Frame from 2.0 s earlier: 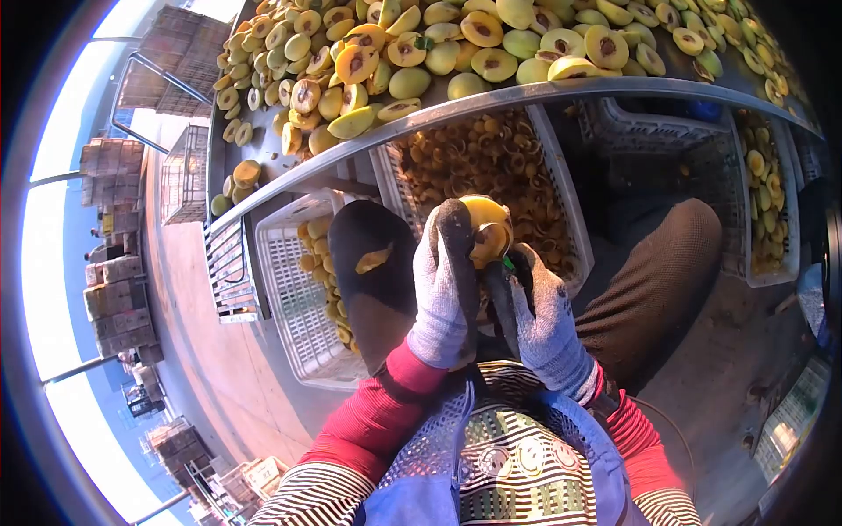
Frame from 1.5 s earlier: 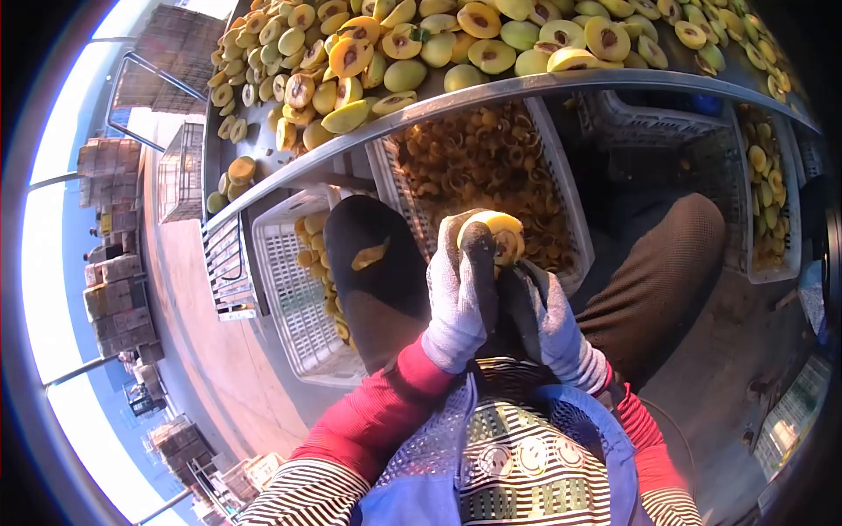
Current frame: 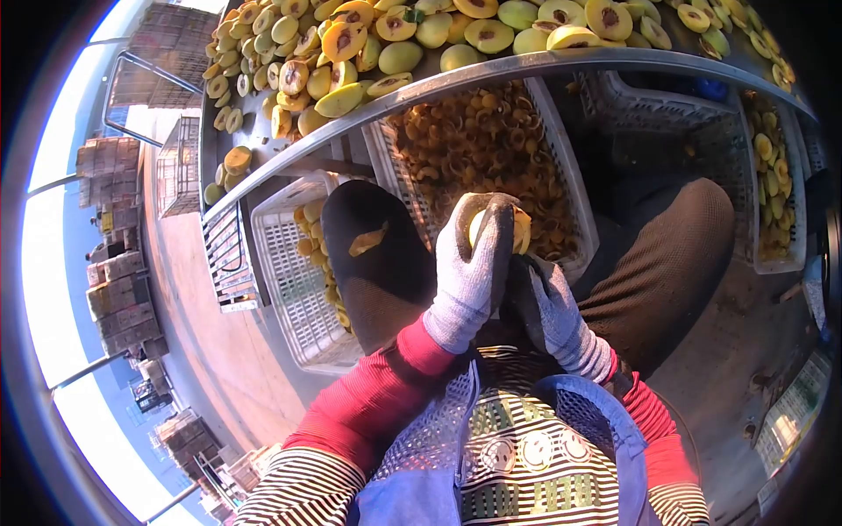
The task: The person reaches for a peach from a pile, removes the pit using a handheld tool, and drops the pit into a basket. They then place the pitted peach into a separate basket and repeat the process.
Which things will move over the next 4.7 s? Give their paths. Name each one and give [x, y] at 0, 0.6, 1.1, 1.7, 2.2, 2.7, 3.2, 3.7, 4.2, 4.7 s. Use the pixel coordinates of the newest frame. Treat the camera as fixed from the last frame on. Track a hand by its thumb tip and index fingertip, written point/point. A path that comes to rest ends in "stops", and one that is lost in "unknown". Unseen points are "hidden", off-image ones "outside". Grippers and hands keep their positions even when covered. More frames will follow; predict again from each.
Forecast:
green-collared metal loop pitting tool: hidden hidden [521, 284] [487, 245] [535, 170] [540, 208] [517, 263] [512, 284] [510, 250] [509, 228]
yellow peach half: [503, 230] [509, 233] [521, 248] hidden hidden hidden hidden hidden hidden hidden
yellow-green peach half: [339, 101] [339, 101] [339, 101] [339, 101] [491, 192] [479, 222] [497, 231] [520, 236] hidden hidden
left hand: [498, 204]/[507, 205] [522, 208]/[532, 208] [498, 207]/[533, 228] [315, 129]/[293, 125] [495, 221]/[489, 127] [465, 184]/[489, 190] [471, 210]/[498, 210] [507, 220]/[520, 219] [285, 206]/[275, 204] [334, 103]/[309, 71]
right hand: [511, 281]/[505, 261] [523, 277]/[500, 288] [556, 246]/[553, 307] [513, 238]/[471, 271] [506, 197]/[499, 187] [511, 234]/[518, 210] [504, 288]/[509, 262] [531, 271]/[533, 325] [525, 238]/[507, 283] [523, 219]/[494, 253]

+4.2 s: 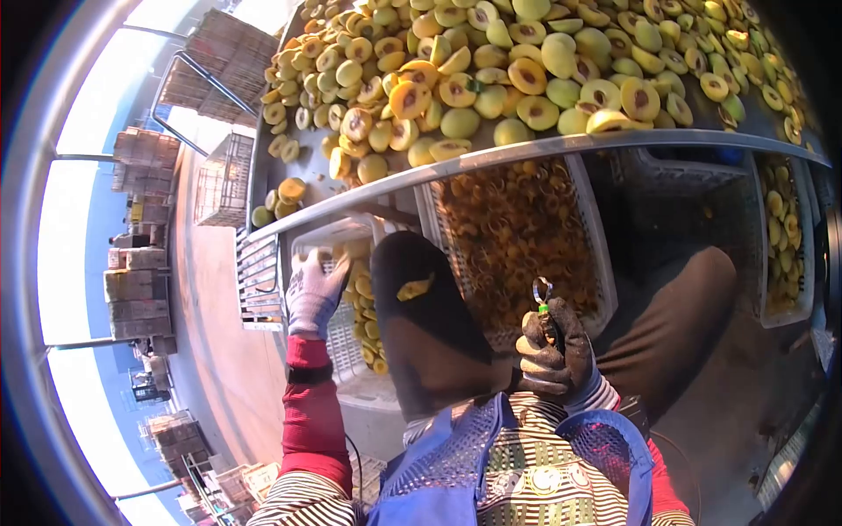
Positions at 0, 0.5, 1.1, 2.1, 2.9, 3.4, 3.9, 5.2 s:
green-collared metal loop pitting tool: [543, 309] [543, 290] [526, 274] [537, 309] [549, 321] [545, 348] [545, 326] [519, 285]
yellow peach half with dark pit: [357, 125] [354, 125] [510, 245] [532, 286] [544, 308] [555, 318] [459, 302] hidden
orange-yellow peach half: [380, 135] [380, 135] [380, 135] [380, 135] [380, 135] [380, 135] [380, 135] [498, 258]
left hand: [343, 245]/[332, 241] [393, 156]/[372, 120] [483, 217]/[505, 213] [503, 268]/[521, 252] [544, 282]/[549, 282] [549, 294]/[560, 291] [427, 278]/[454, 270] [501, 263]/[500, 234]
right hand: [556, 300]/[539, 336] [555, 283]/[529, 310] [519, 286]/[517, 276] [529, 334]/[537, 312] [542, 335]/[529, 328] [557, 334]/[548, 378] [555, 317]/[550, 357] [508, 295]/[509, 282]

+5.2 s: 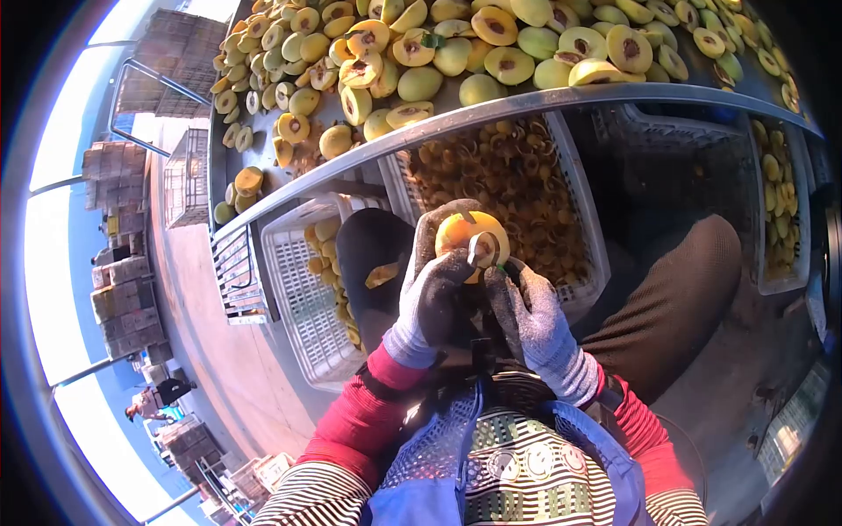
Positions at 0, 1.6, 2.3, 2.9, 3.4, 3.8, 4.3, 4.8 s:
green-collared metal loop pitting tool: [499, 268] [528, 286] [552, 296] [531, 306] [516, 313] [505, 326] [494, 340] [499, 328]
orange-yellow peach half: [471, 243] [523, 267] [496, 263] [517, 265] [487, 259] [515, 289] [469, 292] [495, 282]
left hand: [475, 249]/[472, 212] [523, 245]/[533, 237] [450, 228]/[509, 230] [486, 267]/[498, 228] [448, 259]/[481, 228] [471, 287]/[508, 247] [472, 305]/[467, 254] [466, 262]/[497, 222]
right hand: [487, 283]/[488, 265] [545, 328]/[513, 320] [568, 280]/[551, 332] [518, 325]/[514, 298] [520, 322]/[507, 339] [494, 362]/[482, 341] [495, 375]/[496, 349] [502, 352]/[498, 322]

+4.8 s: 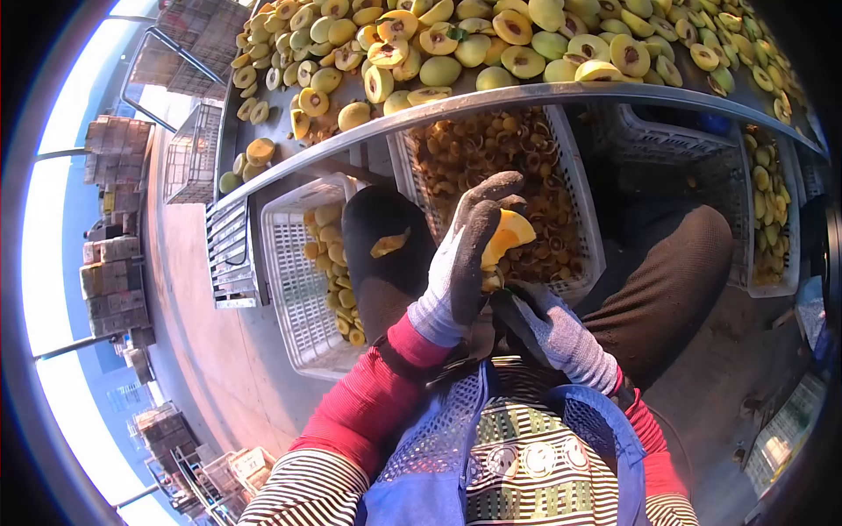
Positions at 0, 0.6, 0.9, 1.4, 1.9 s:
green-collared metal loop pitting tool: [504, 292] [521, 266] [520, 259] [542, 174] [519, 223]
yellow peach half: [300, 124] [300, 124] [300, 115] [505, 180] [479, 208]
left hand: [485, 203]/[511, 181] [305, 231]/[294, 227] [318, 123]/[294, 104] [493, 205]/[511, 131] [459, 194]/[479, 187]
right hand: [507, 316]/[503, 287] [512, 291]/[527, 269] [513, 281]/[524, 260] [516, 195]/[513, 182] [512, 232]/[500, 223]

